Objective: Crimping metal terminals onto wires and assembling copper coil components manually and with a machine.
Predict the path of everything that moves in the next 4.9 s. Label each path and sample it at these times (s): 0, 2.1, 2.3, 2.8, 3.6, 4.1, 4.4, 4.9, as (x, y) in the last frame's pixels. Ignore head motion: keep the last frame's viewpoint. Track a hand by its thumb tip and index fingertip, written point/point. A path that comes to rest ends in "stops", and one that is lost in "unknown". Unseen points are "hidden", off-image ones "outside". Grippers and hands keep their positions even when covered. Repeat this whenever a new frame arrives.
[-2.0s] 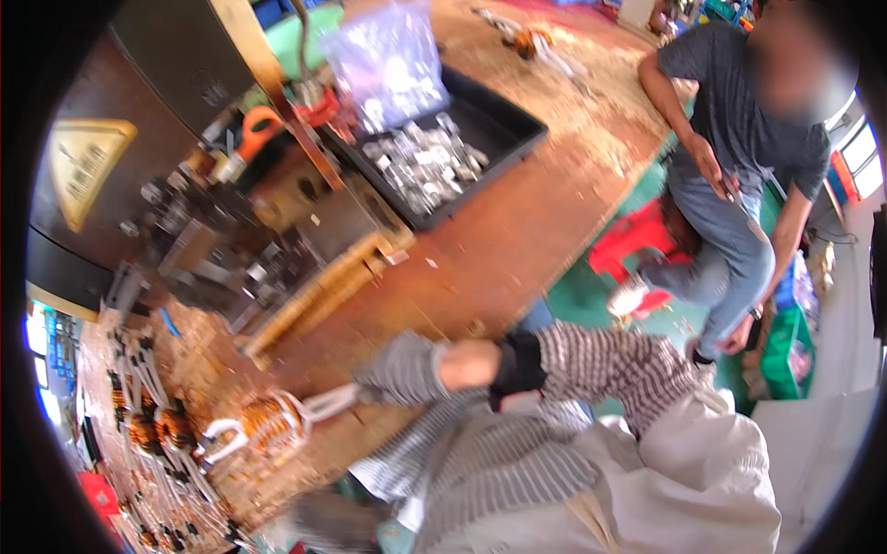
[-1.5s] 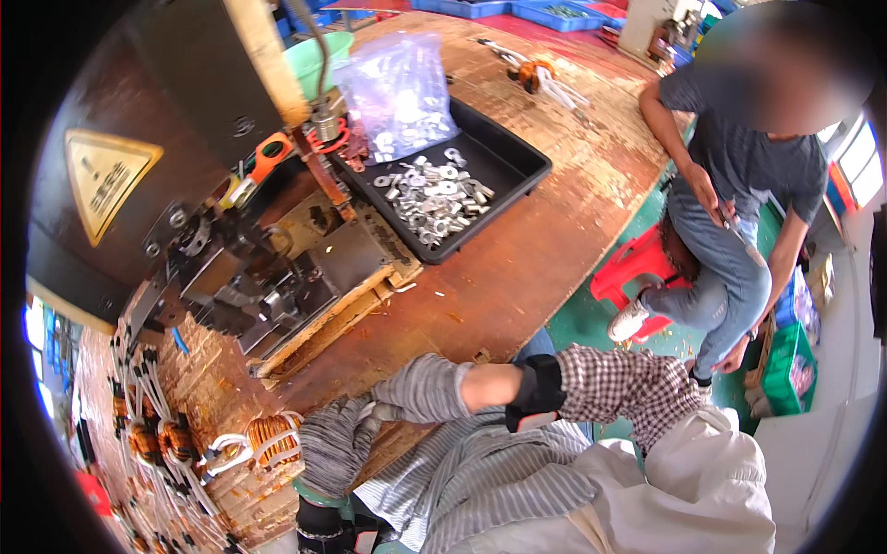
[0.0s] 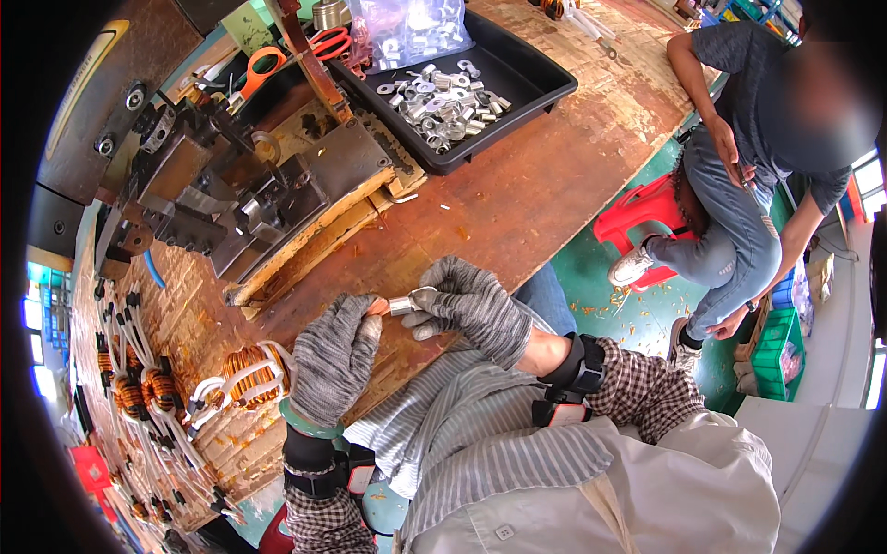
copper coil with white leads: (254, 377) (256, 375) (260, 373) (197, 391) (155, 358) (149, 342) stops
silver ring terminal: (405, 305) (390, 313) (395, 312) (361, 294) (280, 223) (265, 207) (269, 204) (272, 212)
left hand: (375, 322)/(377, 306) (274, 418)/(225, 366) (275, 411)/(249, 348) (201, 394)/(175, 394) (158, 360)/(130, 345) (156, 359)/(126, 321) (166, 356)/(127, 319) (164, 355)/(127, 321)
right hand: (425, 293)/(427, 290) (403, 300)/(400, 295) (406, 304)/(399, 302) (378, 284)/(364, 280) (292, 204)/(285, 200) (282, 190)/(277, 188) (289, 185)/(287, 183) (436, 142)/(425, 146)

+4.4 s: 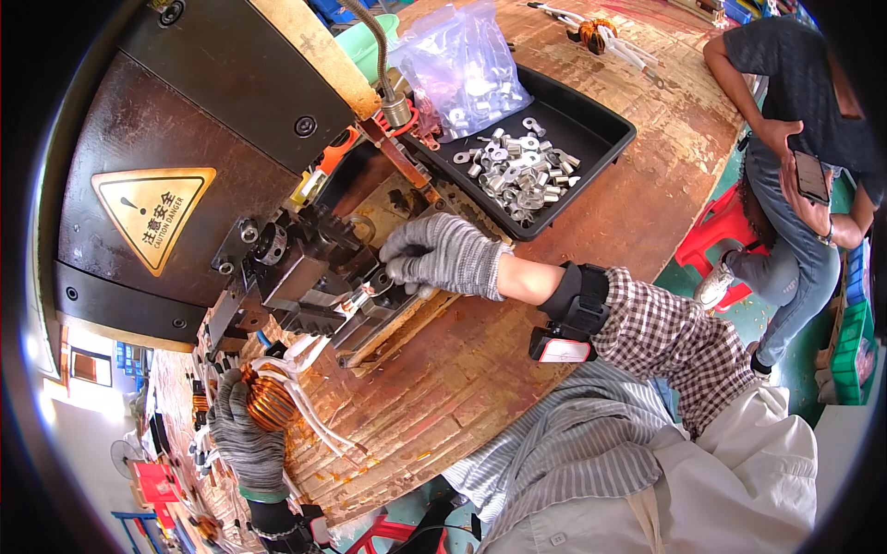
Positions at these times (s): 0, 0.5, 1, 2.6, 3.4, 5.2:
copper coil with white leads: (268, 397) (268, 396) (264, 395) (317, 447) (695, 167) (579, 60)
copper coil with white leads: (259, 430) (259, 430) (259, 430) (259, 430) (259, 430) (305, 490)
silver ring terminal: (374, 284) (373, 286) (373, 289) (458, 313) hidden hidden
left hand: (277, 407)/(241, 380) (275, 407)/(241, 381) (268, 408)/(234, 381) (327, 445)/(282, 429) (396, 479)/(370, 471) (324, 511)/(322, 509)
right hand: (391, 268)/(387, 263) (518, 226)/(508, 228) (541, 269)/(532, 270) (402, 527)/(365, 521) (693, 219)/(692, 214) (579, 413)/(568, 398)

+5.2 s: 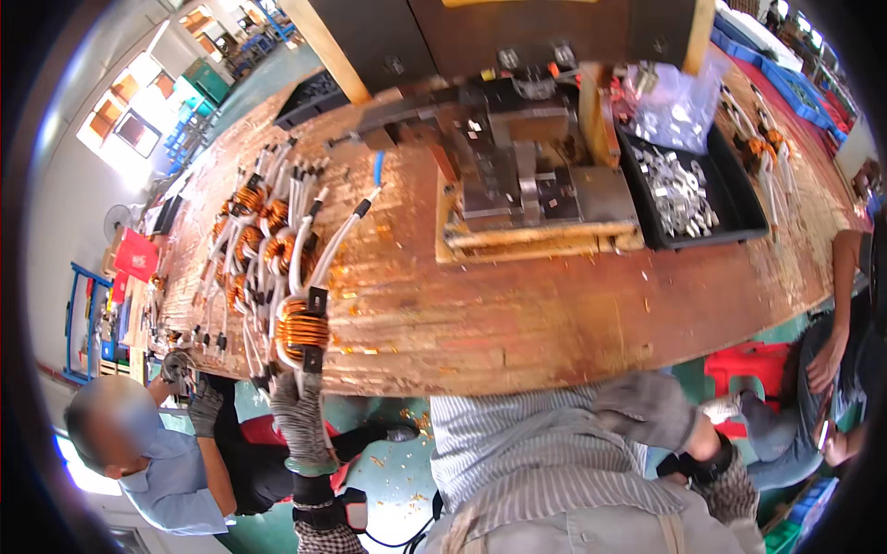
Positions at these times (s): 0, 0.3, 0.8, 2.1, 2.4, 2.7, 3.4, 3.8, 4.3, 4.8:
copper coil with white leads: (302, 328) (365, 336) (387, 332) (455, 341) (445, 334) (448, 336) (441, 325) (437, 329) (450, 328) (449, 331)
silver ring terminal: hidden hidden hidden hidden hidden hidden hidden hidden (628, 332) (593, 342)
left hand: (305, 361)/(302, 358) (365, 381)/(385, 377) (392, 372)/(418, 370) (443, 321)/(448, 312) (518, 444)/(512, 416) (554, 383)/(553, 334) (548, 348)/(552, 325) (560, 348)/(559, 330) (575, 344)/(577, 333) (560, 332)/(570, 321)
right hand: (616, 416)/(615, 397) (465, 429)/(460, 420) (420, 412)/(421, 411) (529, 376)/(548, 374) (540, 373)/(565, 365) (543, 351)/(552, 330) (661, 206)/(671, 204) (669, 214)/(671, 211) (640, 323)/(637, 309) (611, 344)/(605, 348)

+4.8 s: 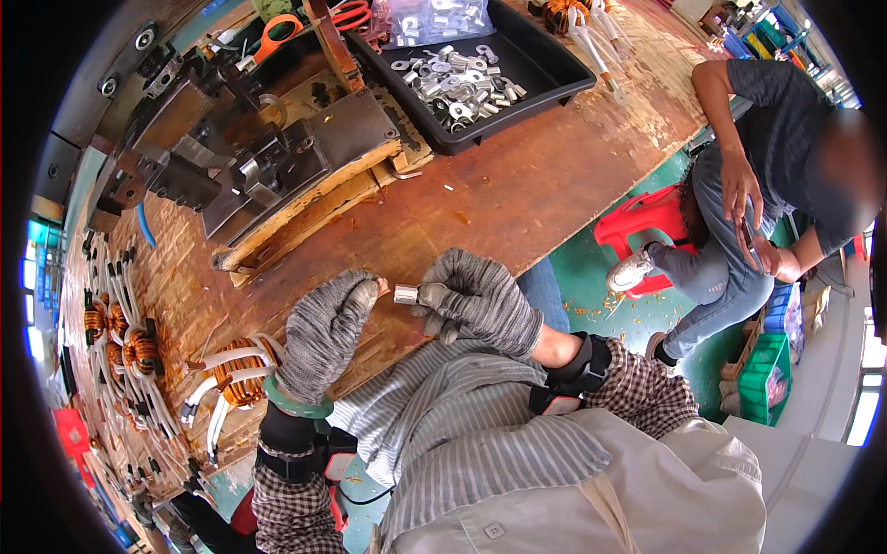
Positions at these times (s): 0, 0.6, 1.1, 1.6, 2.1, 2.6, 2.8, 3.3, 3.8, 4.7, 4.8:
copper coil with white leads: (243, 374) (244, 370) (243, 372) (243, 370) (245, 373) (248, 371) (248, 372) (235, 387) (127, 298) (135, 291) (142, 301)
silver ring terminal: (409, 295) (405, 284) (404, 287) (404, 290) (396, 299) (394, 310) (390, 309) (390, 293) (272, 173) (268, 174) (278, 191)
left hand: (367, 304)/(374, 285) (375, 308)/(379, 290) (385, 306)/(381, 288) (388, 312)/(383, 293) (385, 320)/(375, 285) (325, 422)/(292, 415) (279, 406)/(216, 359) (248, 404)/(215, 357) (154, 338)/(115, 288) (162, 328)/(125, 280) (161, 329)/(124, 280)
right hand: (430, 288)/(430, 292) (424, 271)/(423, 274) (424, 272)/(425, 276) (424, 274)/(427, 277) (413, 287)/(406, 288) (403, 297)/(400, 301) (401, 306)/(399, 304) (404, 288)/(395, 279) (289, 157)/(281, 155) (284, 156)/(282, 157) (295, 141)/(298, 143)

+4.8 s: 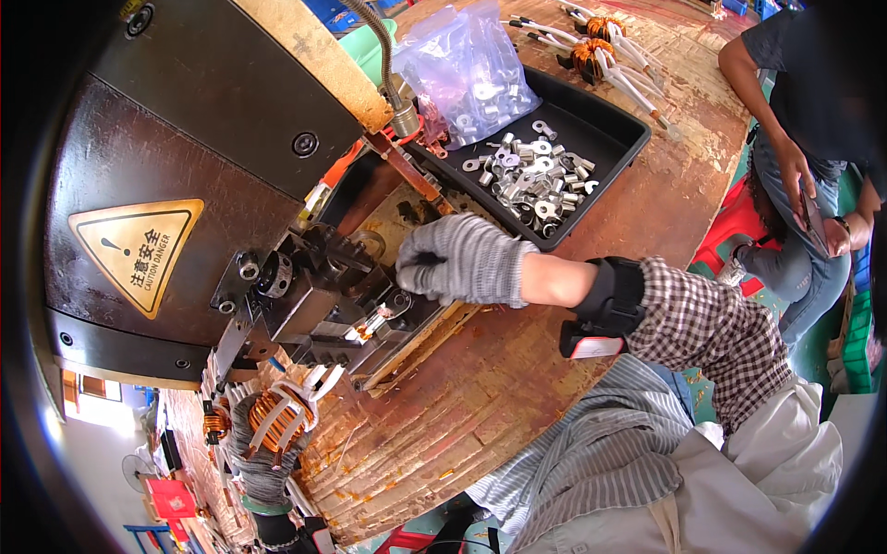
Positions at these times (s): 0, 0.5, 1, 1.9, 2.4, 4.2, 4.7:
copper coil with white leads: (280, 418) (279, 417) (279, 416) (285, 462) (437, 502) (640, 35) (640, 35)
silver ring terminal: (392, 307) (388, 308) (386, 306) (387, 322) (595, 355) hidden hidden
left hand: (302, 438)/(257, 403) (305, 439)/(260, 402) (287, 431)/(265, 396) (335, 390)/(307, 343) (479, 478)/(445, 425) (283, 488)/(270, 486) (297, 466)/(275, 470)
right hand: (407, 282)/(408, 279) (566, 261)/(558, 263) (612, 279)/(606, 283) (586, 334)/(576, 326) (512, 448)/(469, 441) (705, 194)/(697, 182) (647, 266)/(644, 263)

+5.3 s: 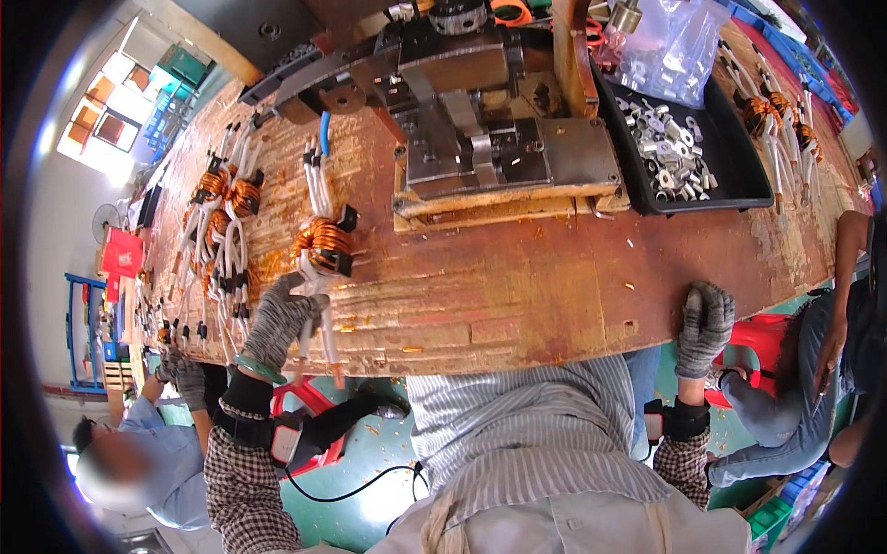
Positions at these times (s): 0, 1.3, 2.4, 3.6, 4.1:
copper coil with white leads: (324, 245) (393, 289) (426, 295) stops
left hand: (326, 300)/(312, 282) (295, 295)/(338, 285) (236, 274)/(268, 228) (250, 237)/(259, 220) (250, 230)/(260, 227)
right hand: (696, 295)/(700, 288) (456, 381)/(424, 341) (541, 320)/(512, 307) (532, 347)/(526, 328) (525, 343)/(516, 327)

